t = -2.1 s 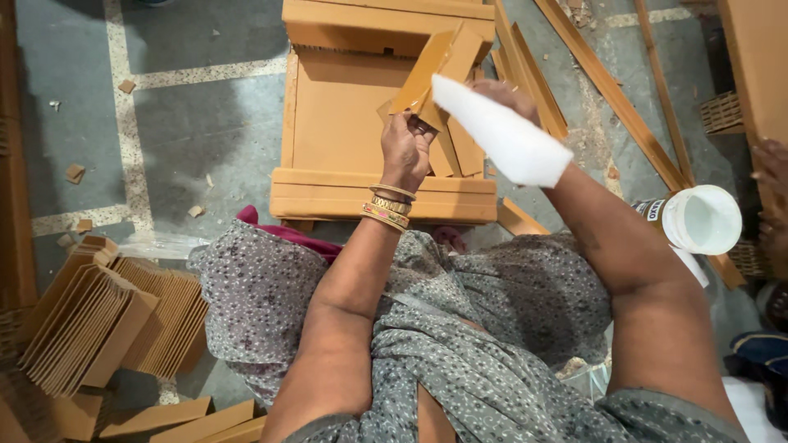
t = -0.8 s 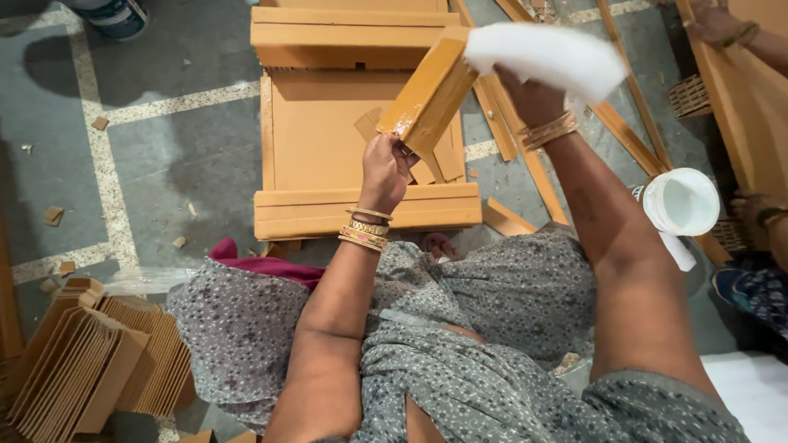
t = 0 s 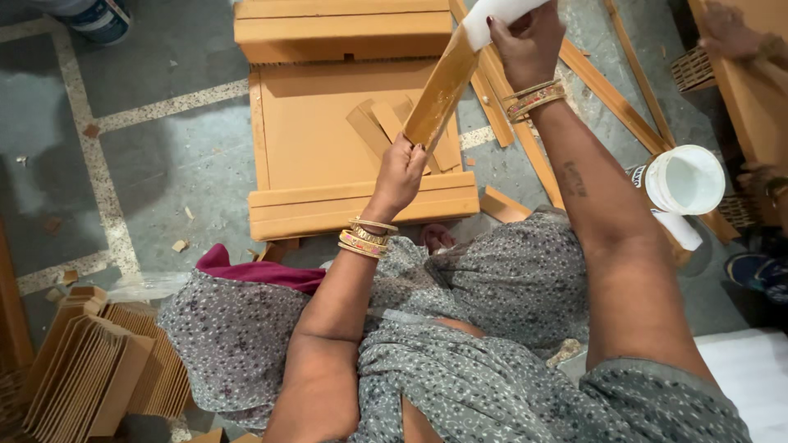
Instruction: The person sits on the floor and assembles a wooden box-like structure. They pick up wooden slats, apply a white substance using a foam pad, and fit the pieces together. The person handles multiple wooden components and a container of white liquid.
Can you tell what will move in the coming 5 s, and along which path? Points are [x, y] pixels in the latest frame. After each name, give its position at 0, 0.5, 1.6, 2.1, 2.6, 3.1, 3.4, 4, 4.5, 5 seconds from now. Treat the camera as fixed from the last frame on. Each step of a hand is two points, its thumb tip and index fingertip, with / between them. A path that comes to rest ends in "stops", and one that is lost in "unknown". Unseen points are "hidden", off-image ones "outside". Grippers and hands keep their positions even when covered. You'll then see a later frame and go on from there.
white foam strip: [507, 7] [525, 13] [538, 10] [466, 50] [462, 141] [501, 56] [508, 47] [487, 72] [489, 70] [524, 70]
brown angled slat: [441, 89] [438, 98] [429, 95] [402, 130] [388, 92] [397, 72] [408, 78] [406, 83] [390, 85] [323, 91]
left hand: [422, 144]/[423, 143] [415, 143]/[421, 133] [412, 142]/[421, 136] [381, 134]/[389, 135] [360, 130]/[372, 127] [367, 127]/[382, 122] [374, 136]/[384, 131] [368, 141]/[376, 137] [357, 143]/[364, 139] [282, 123]/[292, 121]
right hand: [491, 16]/outside [478, 30]/[487, 19] [489, 27]/[504, 15] [420, 104]/[423, 87] [411, 149]/[410, 132] [454, 73]/[463, 52] [471, 61]/[480, 47] [451, 67]/[462, 51] [452, 68]/[462, 56] [480, 82]/[496, 64]

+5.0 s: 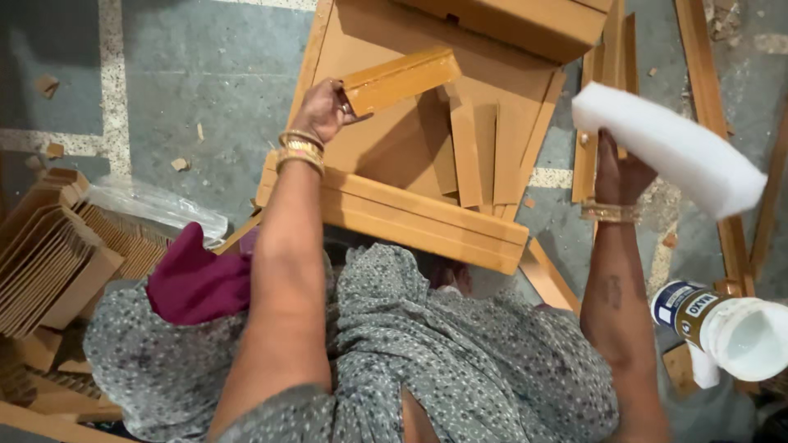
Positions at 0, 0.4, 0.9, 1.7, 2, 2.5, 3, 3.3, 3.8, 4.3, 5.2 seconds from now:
white foam strip: [669, 144] [655, 168] [642, 162] [641, 153] [673, 148] [766, 200] outside outside outside outside outside
brown angled slat: [400, 81] [376, 50] [375, 13] [369, 28] [404, 26] stops
brown angled slat: [468, 150] [468, 150] [468, 150] [468, 150] [468, 150] [460, 144] [508, 119] [554, 165] [553, 173] [551, 157] [532, 143]
left hand: [338, 85]/[351, 87] [319, 43]/[335, 45] [402, 48]/[372, 27] [407, 57]/[374, 42] [412, 59]/[392, 56] [460, 146]/[456, 141] [510, 139]/[510, 139] [549, 175]/[564, 159] [556, 181]/[572, 163] [541, 159]/[562, 159] [507, 161]/[526, 147]
right hand: [601, 132]/[635, 118] [588, 154]/[625, 138] [581, 154]/[609, 141] [573, 142]/[601, 128] [603, 137]/[624, 128] [685, 172]/[704, 171] outside outside outside [756, 207]/[776, 181] [635, 137]/[665, 110]

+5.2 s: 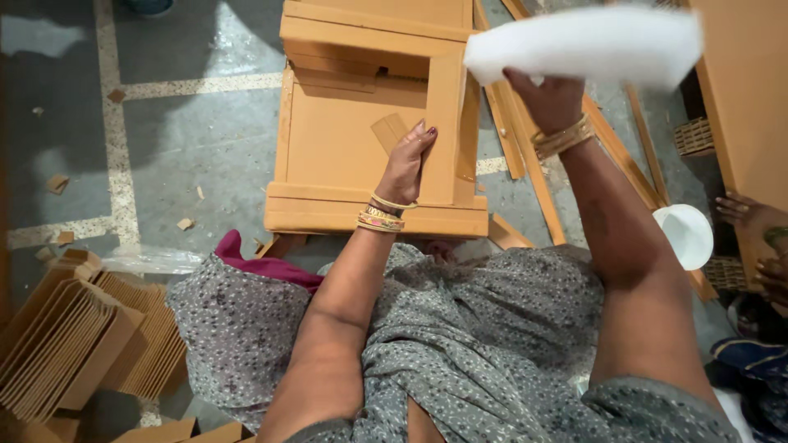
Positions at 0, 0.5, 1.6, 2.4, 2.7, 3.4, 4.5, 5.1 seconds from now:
white foam strip: [582, 47] [518, 44] [520, 86] [504, 126] [498, 59] [503, 129] [531, 105] [559, 45]
brown angled slat: [451, 127] [451, 128] [439, 124] [430, 117] [447, 135] [420, 119] [418, 119] [440, 135]
left hand: [432, 131]/[443, 120] [444, 134]/[452, 120] [425, 129]/[435, 112] [418, 126]/[425, 103] [433, 137]/[435, 108] [407, 127]/[412, 105] [397, 125]/[404, 104] [418, 142]/[429, 116]
right hand: [505, 80]/[516, 59] [476, 82]/[477, 65] [462, 104]/[467, 81] [448, 130]/[450, 109] [448, 77]/[455, 56] [449, 146]/[447, 127] [465, 129]/[470, 105] [497, 64]/[508, 45]

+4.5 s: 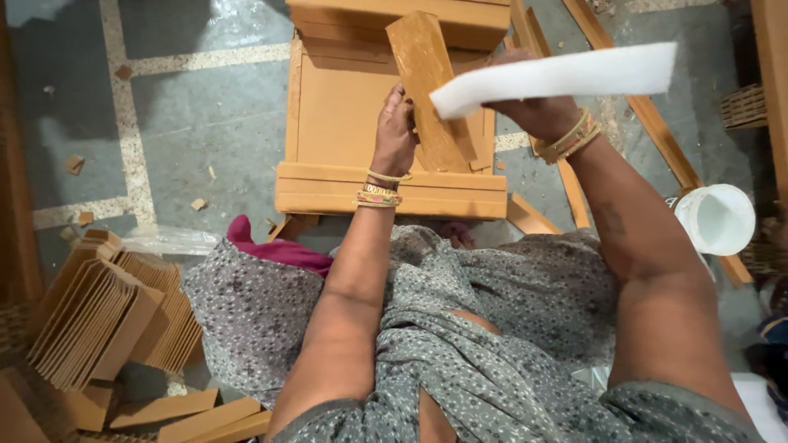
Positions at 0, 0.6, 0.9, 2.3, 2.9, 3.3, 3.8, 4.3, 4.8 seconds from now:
white foam strip: [554, 76] [589, 6] [572, 48] [545, 55] [542, 53] [564, 49] [586, 34] [598, 45] [494, 62]
brown angled slat: [430, 94] [457, 110] [443, 97] [405, 99] [390, 90] [425, 93] [446, 105] [446, 113] [436, 121]
left hand: [408, 101]/[415, 78] [430, 120]/[442, 90] [414, 104]/[423, 85] [382, 103]/[388, 91] [385, 106]/[372, 81] [413, 119]/[404, 88] [427, 130]/[422, 97] [426, 123]/[426, 94] [414, 115]/[422, 96]
right hand: [481, 105]/[486, 78] [517, 30]/[530, 7] [488, 85]/[499, 50] [474, 115]/[477, 94] [476, 95]/[487, 79] [499, 68]/[498, 65] [532, 43]/[530, 36] [506, 59]/[512, 44] [478, 105]/[475, 70]

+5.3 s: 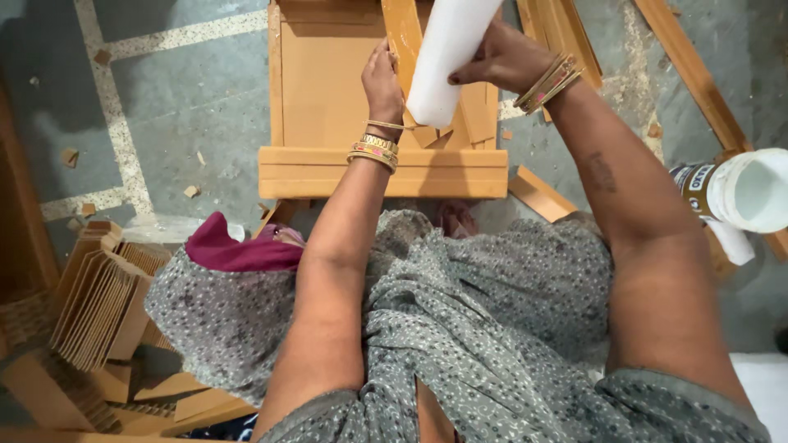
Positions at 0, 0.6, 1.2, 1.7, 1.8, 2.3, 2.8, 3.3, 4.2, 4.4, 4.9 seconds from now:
white foam strip: [456, 39] [473, 14] outside outside [590, 0] outside [568, 3] outside outside outside [515, 126]
brown angled slat: [404, 52] outside outside outside outside outside outside stops
brown angled slat: [475, 113] [475, 113] [475, 113] [475, 113] [475, 113] [475, 113] [475, 113] [463, 107] [446, 65] [434, 63] [419, 70]
left hand: [385, 53]/[395, 37] [403, 41]/[406, 27] [392, 52]/[391, 38] [423, 30]/[424, 34] [423, 29]/[420, 35] [444, 50]/[434, 40] [428, 48]/[419, 30] [460, 113]/[457, 116] [423, 63]/[437, 58] [412, 61]/[425, 57] [400, 72]/[410, 66]
right hand: [454, 81]/[449, 36] [468, 60]/[464, 13] [546, 26]/outside [558, 25]/[556, 7] [560, 26]/[560, 9] [554, 29]/[555, 12] [541, 32]/[542, 16] [548, 25]/[547, 12] [498, 8]/outside [486, 26]/[494, 5] [464, 100]/[466, 74]

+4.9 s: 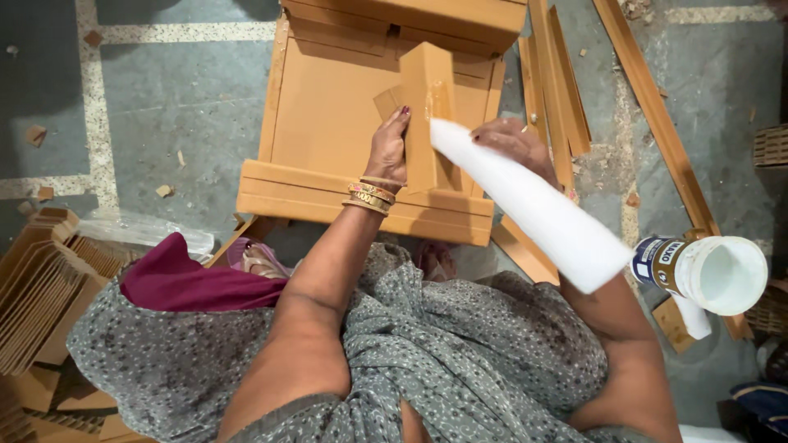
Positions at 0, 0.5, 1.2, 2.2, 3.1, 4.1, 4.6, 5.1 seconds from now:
white foam strip: [532, 203] [627, 65] [528, 121] [528, 124] [489, 178] [483, 223] [600, 136] [570, 153]
brown angled slat: [430, 117] [454, 143] [457, 158] [451, 144] [436, 144] [412, 108] [419, 109] [444, 115]
left hand: [408, 112]/[420, 106] [434, 129]/[443, 125] [448, 147]/[459, 137] [437, 138]/[449, 124] [422, 127]/[425, 129] [397, 103]/[404, 105] [400, 105]/[404, 100] [414, 105]/[420, 102]
right hand: [478, 165]/[483, 139] [520, 91]/[528, 81] [482, 107]/[483, 87] [470, 123]/[475, 101] [450, 178]/[432, 156] [454, 183]/[445, 168] [506, 133]/[512, 120] [496, 143]/[511, 121]

